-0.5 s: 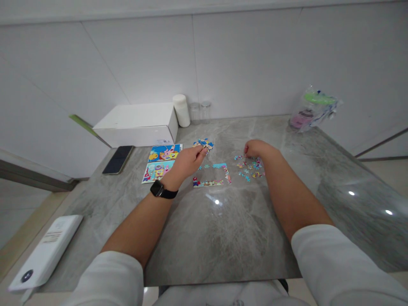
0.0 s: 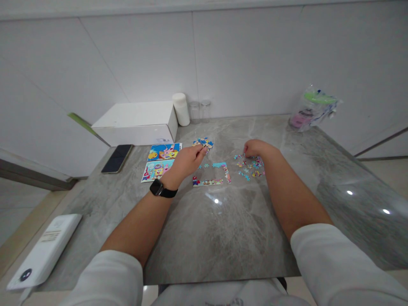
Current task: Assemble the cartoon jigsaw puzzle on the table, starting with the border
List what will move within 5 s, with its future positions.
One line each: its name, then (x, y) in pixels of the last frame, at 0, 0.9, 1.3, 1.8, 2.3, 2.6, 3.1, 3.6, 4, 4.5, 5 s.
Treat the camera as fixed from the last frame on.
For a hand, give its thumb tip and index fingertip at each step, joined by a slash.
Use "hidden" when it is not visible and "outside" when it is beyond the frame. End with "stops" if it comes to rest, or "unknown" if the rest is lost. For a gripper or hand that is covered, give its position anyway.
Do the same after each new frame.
turquoise edge puzzle piece: (245, 156) (206, 149) (206, 148) (204, 148) (205, 151) (205, 153) (202, 153) (202, 157) (200, 165) stops
left hand: (206, 150)/(202, 158) (206, 149)/(203, 152) (208, 149)/(204, 152) (205, 145)/(200, 153) (205, 149)/(201, 155) (205, 149)/(201, 156) (201, 148)/(198, 155) (199, 152)/(197, 157) (197, 165)/(196, 165) stops
right hand: (249, 157)/(246, 156) (205, 151)/(209, 152) (206, 146)/(211, 148) (204, 154)/(208, 153) (208, 156)/(209, 156) (209, 153)/(209, 153) (205, 157)/(203, 150) (207, 161)/(204, 160) (207, 166)/(204, 167) (205, 168)/(203, 170) (211, 161)/(206, 159)

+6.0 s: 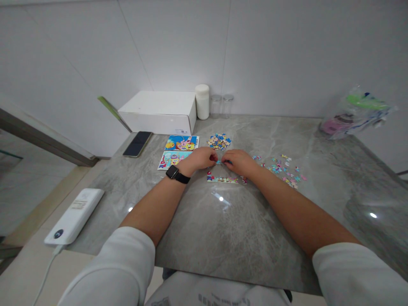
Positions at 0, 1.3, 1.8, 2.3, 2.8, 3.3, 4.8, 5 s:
red and blue edge puzzle piece: hidden hidden hidden hidden hidden (264, 161) (232, 147) (230, 147)
left hand: (212, 163)/(216, 162) (213, 163)/(216, 162) (214, 163)/(216, 162) (217, 161)/(216, 161) (219, 144)/(213, 154) (220, 146)/(213, 156) (231, 149)/(226, 151) (230, 148)/(225, 151)
right hand: (225, 164)/(222, 164) (223, 165)/(221, 165) (229, 153)/(225, 153) (266, 129)/(262, 131) (271, 150)/(270, 148) (266, 166)/(265, 162) (233, 150)/(234, 146) (231, 151)/(232, 146)

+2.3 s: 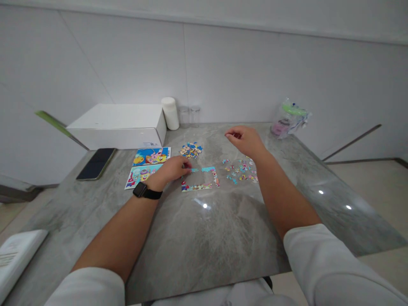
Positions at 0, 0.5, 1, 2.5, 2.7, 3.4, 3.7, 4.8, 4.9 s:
red and blue edge puzzle piece: hidden hidden (233, 163) (201, 155) (199, 155) (198, 161) (197, 157) (192, 152) (184, 157)
left hand: (190, 170)/(190, 170) (189, 154)/(186, 164) (190, 156)/(186, 165) (200, 157)/(196, 160) (199, 157)/(196, 160) (200, 162)/(197, 167) (196, 157)/(196, 162) (176, 162)/(176, 166) (177, 174)/(178, 176)
right hand: (228, 136)/(225, 138) (237, 154)/(235, 152) (235, 168)/(234, 164) (202, 158)/(203, 154) (200, 159)/(201, 154) (198, 165)/(198, 159) (199, 163)/(199, 157) (190, 155)/(192, 154) (184, 158)/(186, 157)

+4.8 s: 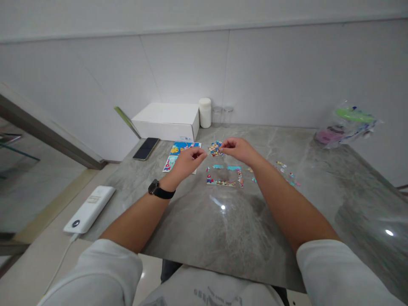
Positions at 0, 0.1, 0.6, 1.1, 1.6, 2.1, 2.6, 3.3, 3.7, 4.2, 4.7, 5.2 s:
red and blue edge puzzle piece: (221, 149) (213, 152) (208, 169) (208, 171) (207, 172) (208, 171) (208, 171) (209, 171) (208, 171) (210, 166) (209, 170) (210, 170)
left hand: (206, 155)/(205, 159) (205, 166)/(205, 168) (206, 182)/(206, 180) (207, 184)/(211, 182) stops
right hand: (219, 151)/(220, 151) (213, 153)/(215, 153) (211, 169)/(211, 170) (211, 171)/(211, 172) (211, 171)/(211, 172) (216, 158)/(215, 158) (208, 167)/(209, 164) (212, 168)/(209, 168) (210, 169)/(207, 169) (212, 163)/(208, 165) (211, 167)/(208, 168) (212, 163)/(209, 163)

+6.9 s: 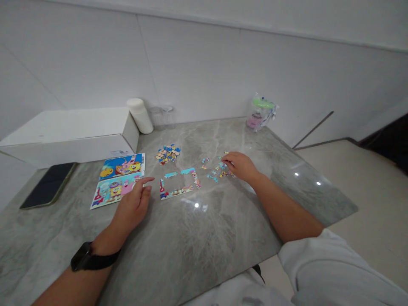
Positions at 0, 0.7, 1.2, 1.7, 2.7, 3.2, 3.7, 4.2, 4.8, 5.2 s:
pink puzzle piece: hidden hidden hidden (237, 175) (237, 174) (240, 176) (243, 176) stops
left hand: (150, 187)/(152, 180) (154, 190)/(154, 180) (155, 191)/(156, 181) (156, 192)/(158, 185) (229, 191)/(233, 183) (238, 198)/(239, 186) stops
right hand: (225, 162)/(221, 162) (225, 176)/(222, 175) (220, 176)/(216, 176) (239, 161)/(232, 161) (239, 176)/(234, 175) (242, 178)/(237, 176) (242, 179)/(241, 179) (251, 173)/(249, 172) (246, 170)/(244, 169) (244, 168)/(243, 168)

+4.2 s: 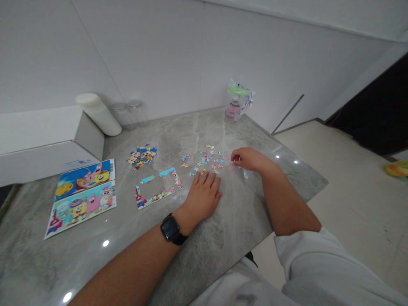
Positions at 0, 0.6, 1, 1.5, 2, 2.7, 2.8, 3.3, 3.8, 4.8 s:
sky blue puzzle piece: (221, 162) (221, 162) (221, 162) (221, 162) (221, 162) (221, 162) (221, 162) (213, 162) (210, 160) (128, 150)
left hand: (221, 194)/(221, 181) (221, 194)/(221, 181) (220, 194)/(220, 180) (221, 194)/(220, 180) (220, 191)/(214, 174) (220, 191)/(216, 175) (220, 191)/(216, 175) (220, 191)/(216, 175) (220, 192)/(216, 176) (139, 148)/(140, 152)
right hand: (234, 164)/(232, 163) (229, 162)/(227, 161) (227, 160)/(226, 160) (224, 157)/(221, 158) (225, 155)/(221, 155) (214, 162)/(210, 162) (213, 162)/(209, 161) (208, 166)/(207, 162) (209, 163)/(208, 162) (144, 149)/(148, 147)

